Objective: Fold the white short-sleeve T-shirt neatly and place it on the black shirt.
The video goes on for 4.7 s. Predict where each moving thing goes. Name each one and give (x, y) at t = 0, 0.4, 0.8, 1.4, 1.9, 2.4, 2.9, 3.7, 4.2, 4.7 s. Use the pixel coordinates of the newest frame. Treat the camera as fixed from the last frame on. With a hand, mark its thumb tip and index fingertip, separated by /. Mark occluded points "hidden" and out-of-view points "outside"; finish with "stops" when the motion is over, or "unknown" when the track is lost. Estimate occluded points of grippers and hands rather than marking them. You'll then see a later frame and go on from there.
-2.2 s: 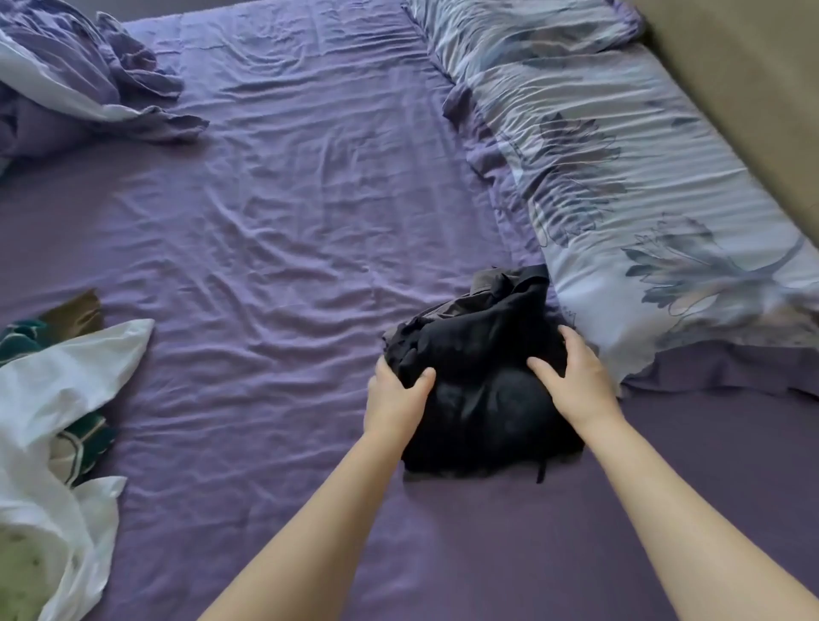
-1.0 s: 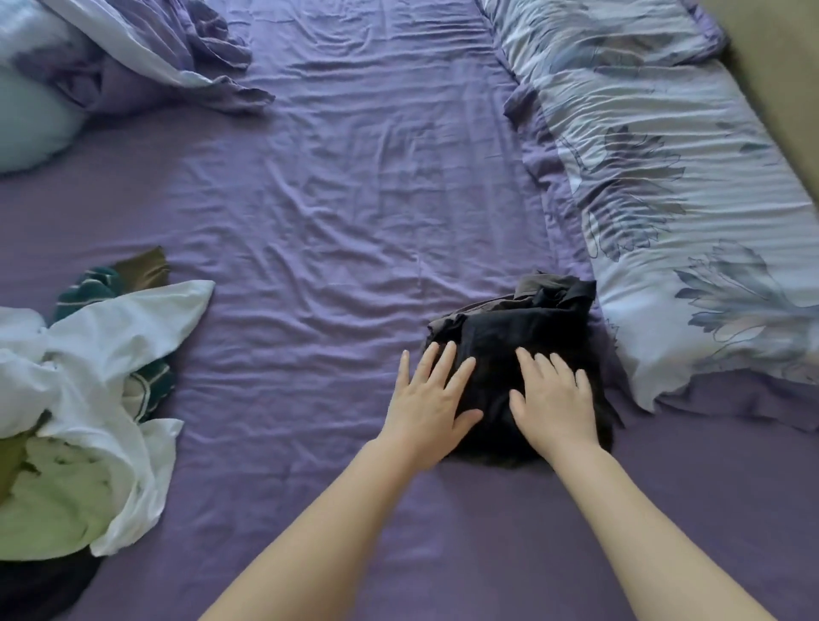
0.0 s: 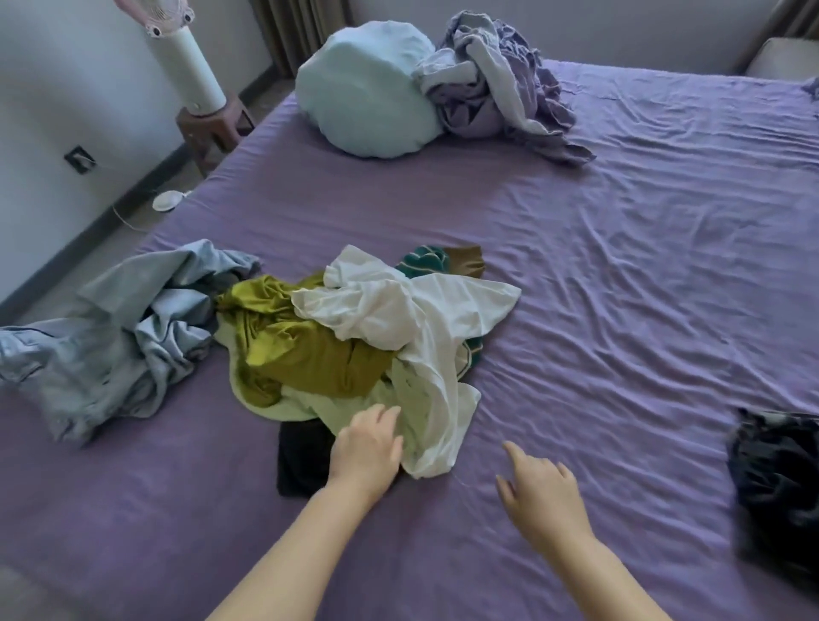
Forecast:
white short-sleeve T-shirt: (361, 301) (360, 300) (355, 303) (426, 344) outside outside outside hidden outside hidden
left hand: (401, 428)/(396, 395) (356, 320)/(352, 307) (345, 322)/(349, 325) (436, 230)/(449, 200) unknown
right hand: (497, 465)/(504, 428) (385, 311)/(401, 287) (374, 312)/(378, 299) (440, 217)/(444, 190) unknown

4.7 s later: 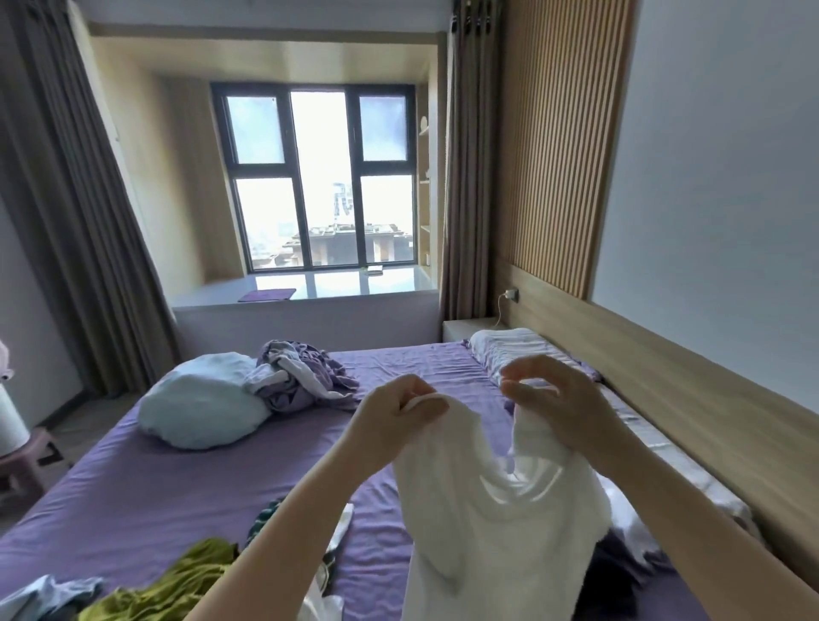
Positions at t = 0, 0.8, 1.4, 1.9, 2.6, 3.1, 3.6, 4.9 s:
white short-sleeve T-shirt: (499, 531) (448, 506) (447, 518) (462, 515) (444, 541) (421, 552) (438, 559) (469, 598)
left hand: (440, 403)/(434, 411) (383, 392)/(372, 413) (422, 404)/(419, 371) (421, 447)/(426, 427) (353, 405)/(352, 395) (409, 427)/(396, 418) (376, 470)/(360, 466) (328, 478)/(314, 501)
right hand: (498, 384)/(499, 372) (482, 365)/(482, 370) (425, 385)/(430, 388) (453, 382)/(447, 389) (457, 435)/(456, 422) (395, 452)/(416, 433) (422, 461)/(415, 430) (519, 453)/(494, 449)

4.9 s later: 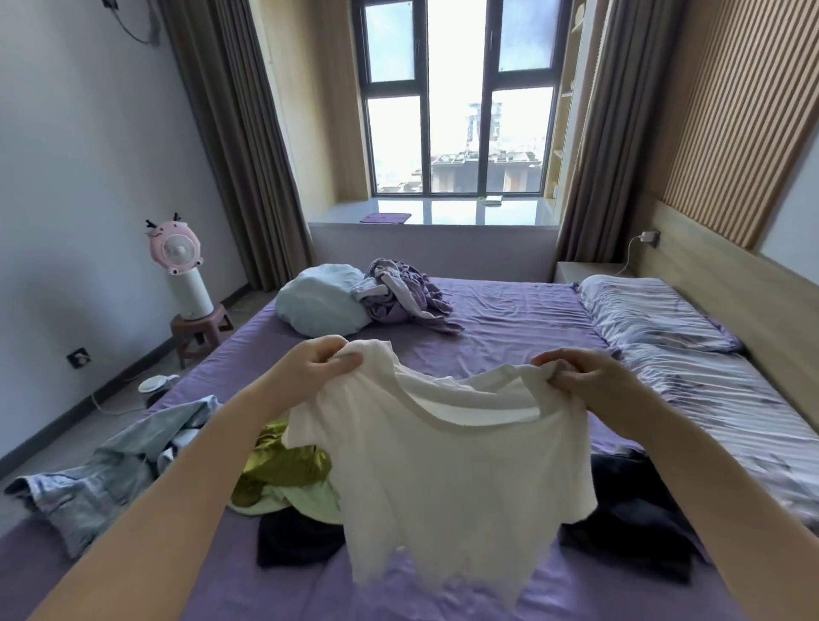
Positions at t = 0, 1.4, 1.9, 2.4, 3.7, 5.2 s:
white short-sleeve T-shirt: (454, 474) (419, 611) outside outside (469, 615) (469, 615)
pile of green, white and dark clothes: (294, 487) (294, 487) (294, 487) (294, 487) (310, 447) (217, 513)
left hand: (364, 356)/(351, 371) (324, 454)/(320, 458) (369, 539)/(366, 545) (379, 495)/(378, 501) (326, 497)/(334, 452) (319, 514)/(322, 491)
right hand: (556, 381)/(529, 371) (531, 472)/(535, 472) (505, 535)/(507, 546) (504, 537)/(502, 531) (350, 490)/(347, 441) (350, 517)/(359, 508)

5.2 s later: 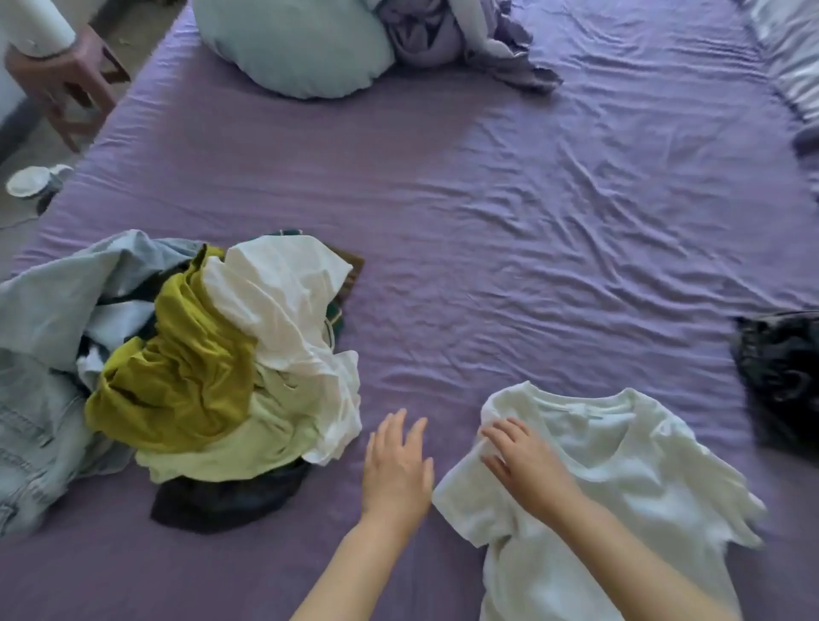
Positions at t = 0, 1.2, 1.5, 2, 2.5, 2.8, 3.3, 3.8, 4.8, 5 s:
white short-sleeve T-shirt: (608, 525) (556, 489) (547, 479) (552, 494) (574, 482) (590, 482) (574, 473) (566, 488) (566, 488) (571, 508)
left hand: (430, 453)/(420, 409) (399, 394)/(395, 392) (388, 375)/(389, 368) (481, 422)/(452, 367) (631, 382)/(651, 367) (639, 352)/(634, 355) (644, 369)/(631, 361) (683, 447)/(662, 397) (519, 584)/(476, 527) (507, 603)/(481, 595)
right hand: (478, 450)/(479, 424) (485, 340)/(493, 341) (472, 335)/(474, 328) (645, 430)/(655, 407) (672, 434)/(691, 432) (697, 434)/(709, 441) (694, 429)/(714, 437) (699, 429)/(742, 403) (609, 584)/(587, 533) (555, 620)/(538, 560)

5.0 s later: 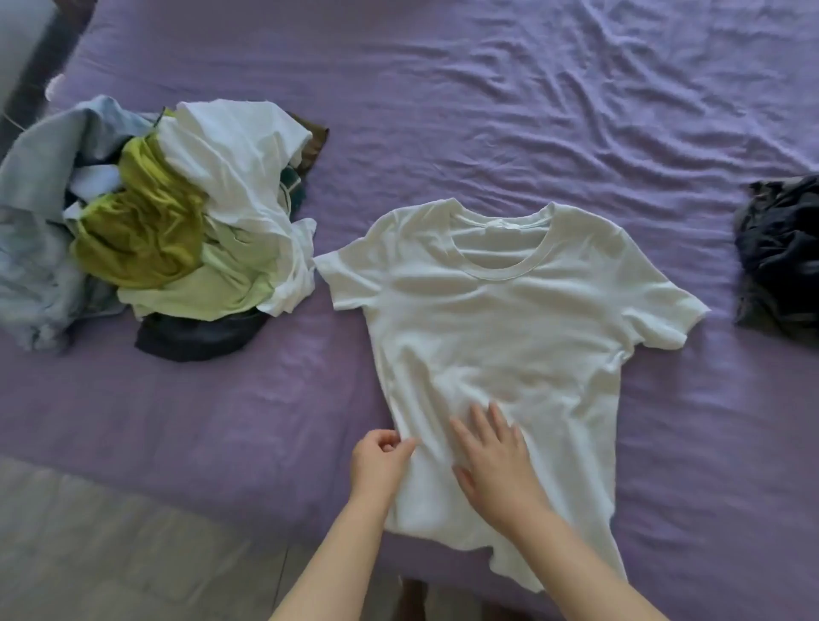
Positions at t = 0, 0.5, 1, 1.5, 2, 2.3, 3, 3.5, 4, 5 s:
white short-sleeve T-shirt: (499, 371) (487, 393) (479, 407) (480, 397) (479, 380) (484, 398) (484, 395) (487, 397) (496, 396) (472, 329)
left hand: (412, 438)/(396, 433) (394, 492)/(392, 488) (357, 488)/(364, 503) (319, 478)/(324, 496) (462, 528)/(485, 486) (505, 571)/(501, 514) (516, 575)/(524, 546) (454, 456)/(464, 437) (374, 366)/(369, 361) (330, 234)/(329, 240)
right hand: (455, 455)/(451, 408) (420, 496)/(432, 452) (415, 510)/(422, 464) (458, 526)/(447, 482) (586, 554)/(594, 542) (624, 572)/(628, 582) (620, 546)/(636, 491) (608, 460)/(602, 424) (439, 417)/(442, 373) (366, 282)/(382, 241)

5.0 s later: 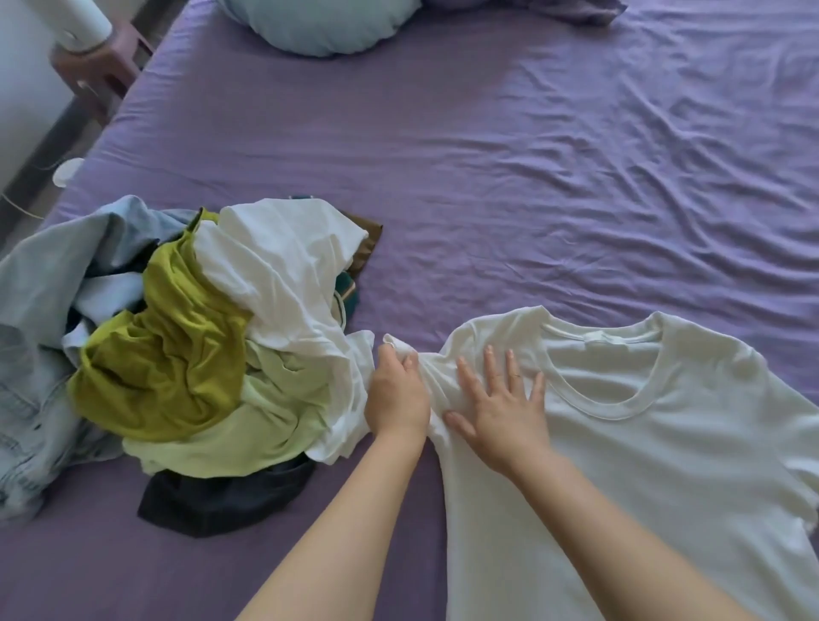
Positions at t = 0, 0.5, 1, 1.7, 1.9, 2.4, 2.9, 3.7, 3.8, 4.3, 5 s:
white short-sleeve T-shirt: (614, 487) (629, 476) (601, 483) (591, 509) (616, 507) (587, 524) (587, 524) (587, 524) (600, 538) (610, 542) (584, 467)
left hand: (404, 351)/(398, 355) (483, 370)/(479, 347) (523, 414)/(491, 355) (791, 470)/(770, 445) (801, 432)/(797, 436) (724, 448)/(701, 387) (653, 542)/(636, 475) outside outside outside (542, 450)/(533, 499)
right hand: (446, 407)/(461, 353) (497, 406)/(499, 354) (643, 491)/(629, 437) outside outside (756, 474)/(735, 421) (735, 526)/(726, 468) outside outside outside (698, 494)/(687, 459)

